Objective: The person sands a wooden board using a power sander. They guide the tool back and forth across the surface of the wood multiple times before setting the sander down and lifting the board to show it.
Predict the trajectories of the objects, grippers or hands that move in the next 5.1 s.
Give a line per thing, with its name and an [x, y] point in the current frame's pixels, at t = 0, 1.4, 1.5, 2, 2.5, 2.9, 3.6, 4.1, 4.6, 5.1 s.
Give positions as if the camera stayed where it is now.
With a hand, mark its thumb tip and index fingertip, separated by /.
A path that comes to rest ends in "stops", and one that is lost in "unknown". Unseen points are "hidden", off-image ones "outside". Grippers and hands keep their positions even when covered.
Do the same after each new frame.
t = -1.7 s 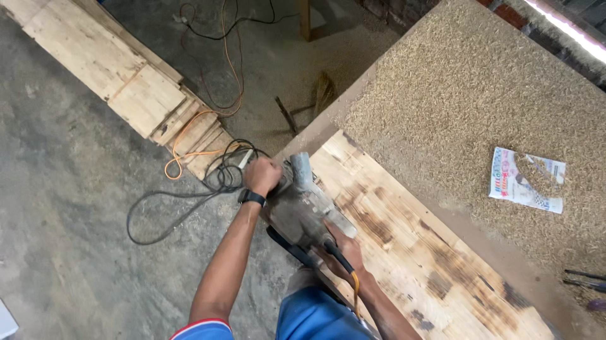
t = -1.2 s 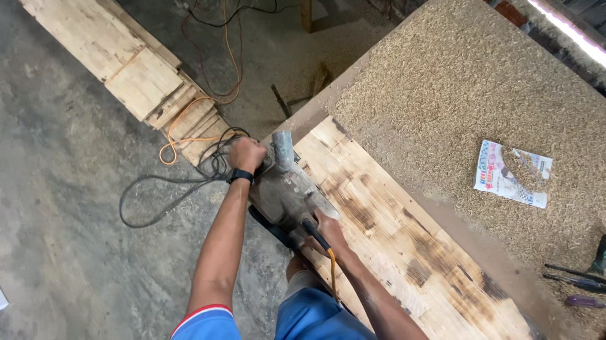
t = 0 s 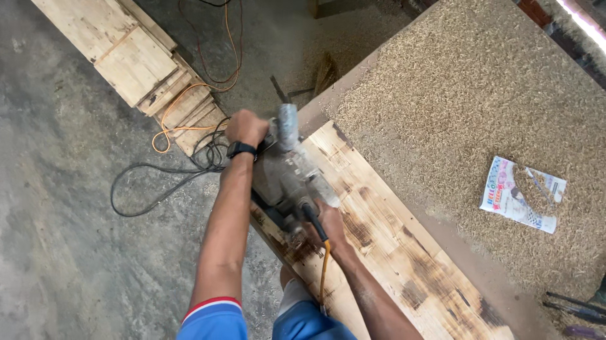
grey power sander with orange cord: [287, 174] [340, 142] [335, 145] [305, 167] [261, 190] [243, 205] [283, 174] [339, 147] [351, 140] [319, 153]
left hand: [262, 123]/[258, 126] [328, 86]/[320, 93] [319, 89]/[312, 96] [286, 109]/[277, 115] [236, 139]/[229, 142] [210, 156]/[206, 156] [263, 119]/[253, 126] [330, 91]/[326, 94] [335, 85]/[334, 90] [299, 99]/[291, 103]
right hand: [306, 220]/[306, 207] [348, 192]/[352, 186] [342, 194]/[346, 188] [316, 212]/[317, 203] [281, 238]/[282, 223] [267, 249]/[270, 235] [290, 220]/[295, 211] [336, 198]/[343, 193] [354, 192]/[360, 190] [330, 202]/[332, 195]

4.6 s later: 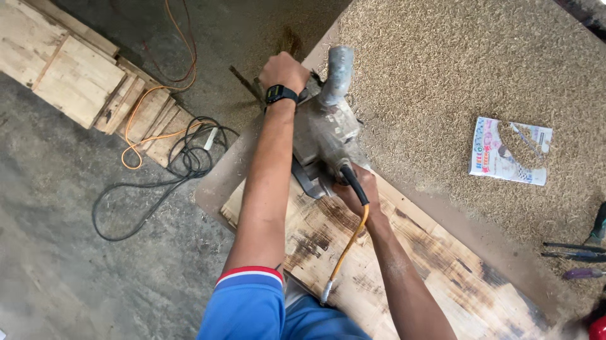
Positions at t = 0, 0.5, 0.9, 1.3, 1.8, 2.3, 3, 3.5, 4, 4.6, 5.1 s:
grey power sander with orange cord: [324, 130] [292, 151] [272, 178] [239, 209] [229, 227] [266, 199] [317, 135] [328, 140] [309, 181] [263, 222] [262, 252]
left hand: [296, 72]/[296, 77] [259, 96]/[251, 101] [230, 123]/[226, 128] [194, 166]/[189, 165] [182, 187]/[179, 187] [228, 152]/[218, 154] [283, 81]/[279, 87] [298, 80]/[295, 89] [275, 124]/[263, 124] [221, 178]/[216, 180] [219, 210]/[212, 212]
right hand: [337, 186]/[343, 182] [314, 202]/[315, 194] [297, 224]/[299, 215] [271, 253]/[273, 232] [263, 263]/[266, 249] [297, 238]/[296, 223] [339, 186]/[339, 170] [349, 192]/[349, 175] [330, 227]/[329, 221] [294, 267]/[292, 246] [297, 290]/[297, 276]

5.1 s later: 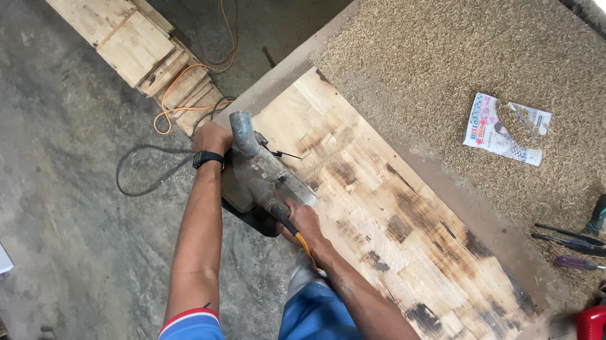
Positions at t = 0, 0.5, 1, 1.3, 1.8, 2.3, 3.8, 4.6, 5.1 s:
grey power sander with orange cord: [256, 179] [255, 162] [266, 169] [291, 202] [345, 256] [298, 201] [340, 239] [296, 168] [313, 146]
left hand: [225, 131]/[219, 135] [224, 115]/[214, 117] [233, 121]/[228, 125] [259, 153]/[252, 153] [314, 197]/[311, 200] [269, 150]/[261, 150] [307, 181]/[303, 188] [263, 117]/[259, 120] [281, 96]/[276, 99]
right hand: [281, 222]/[284, 211] [277, 205]/[280, 194] [287, 215]/[292, 205] [315, 247]/[318, 235] [374, 302]/[367, 277] [321, 248]/[323, 226] [366, 286]/[368, 278] [318, 214]/[320, 200] [331, 189]/[333, 182]

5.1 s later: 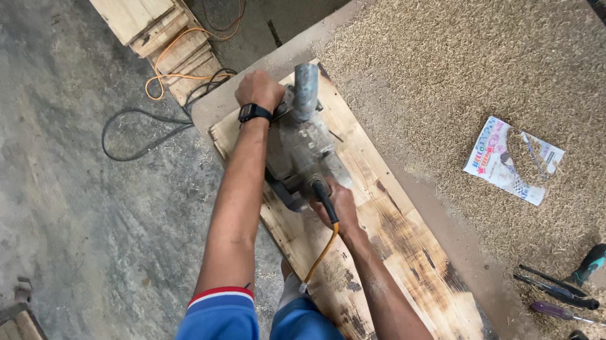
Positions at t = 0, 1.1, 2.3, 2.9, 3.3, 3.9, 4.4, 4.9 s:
grey power sander with orange cord: [301, 149] [358, 123] [295, 158] [250, 172] [246, 169] [285, 139] [336, 119] [359, 126]
left hand: [274, 88]/[268, 89] [342, 57]/[336, 57] [273, 94]/[265, 93] [221, 117]/[215, 120] [217, 111]/[210, 118] [260, 76]/[253, 80] [317, 56]/[311, 55] [350, 59]/[339, 62]
right hand: [314, 199]/[317, 191] [357, 178]/[369, 173] [306, 205]/[309, 196] [272, 221]/[273, 208] [272, 215]/[271, 208] [302, 190]/[304, 177] [342, 174]/[345, 164] [359, 181]/[368, 174]

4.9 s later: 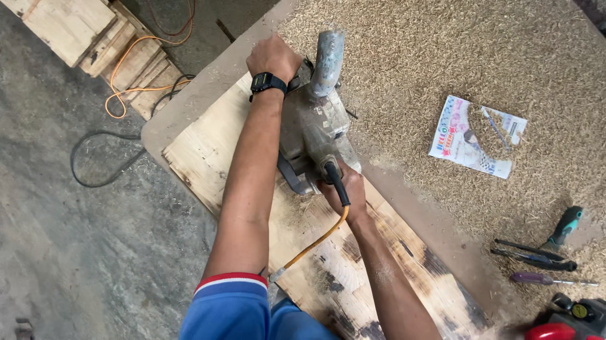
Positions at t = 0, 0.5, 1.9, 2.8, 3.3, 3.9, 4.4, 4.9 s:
grey power sander with orange cord: [314, 127] [286, 154] [286, 264] [192, 168] [197, 186] [306, 275] [338, 288] [268, 251]
left hand: [295, 57]/[285, 61] [255, 92]/[252, 92] [252, 198]/[245, 204] [145, 113]/[143, 116] [148, 130]/[150, 135] [272, 214]/[271, 209] [309, 224]/[306, 222] [230, 188]/[229, 187]
right hand: [322, 184]/[329, 175] [300, 207]/[302, 197] [314, 312]/[316, 302] [220, 220]/[226, 199] [224, 236]/[233, 221] [330, 327]/[331, 314] outside/[360, 328] [274, 309]/[289, 263]

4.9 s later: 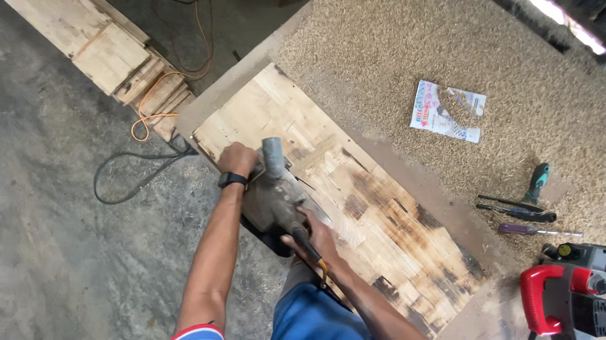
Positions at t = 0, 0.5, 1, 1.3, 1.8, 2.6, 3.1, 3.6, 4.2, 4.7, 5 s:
grey power sander with orange cord: [278, 201] [247, 178] [244, 171] [262, 165] [304, 144] [330, 135] [306, 150] [273, 161] [236, 164] [217, 151] [225, 158]
left hand: [246, 152]/[245, 155] [210, 131]/[209, 137] [212, 121]/[210, 128] [234, 111]/[233, 117] [281, 87]/[276, 90] [315, 82]/[310, 80] [288, 97]/[280, 99] [249, 110]/[245, 115] [202, 112]/[201, 122] [180, 100]/[179, 110] [188, 111]/[188, 121]
right hand: [285, 241]/[297, 206] [267, 215]/[272, 200] [265, 198]/[260, 198] [287, 195]/[282, 192] [308, 189]/[316, 180] [330, 176]/[336, 168] [309, 192]/[314, 188] [282, 204]/[289, 198] [259, 191]/[253, 192] [241, 177]/[239, 181] [248, 186]/[246, 189]

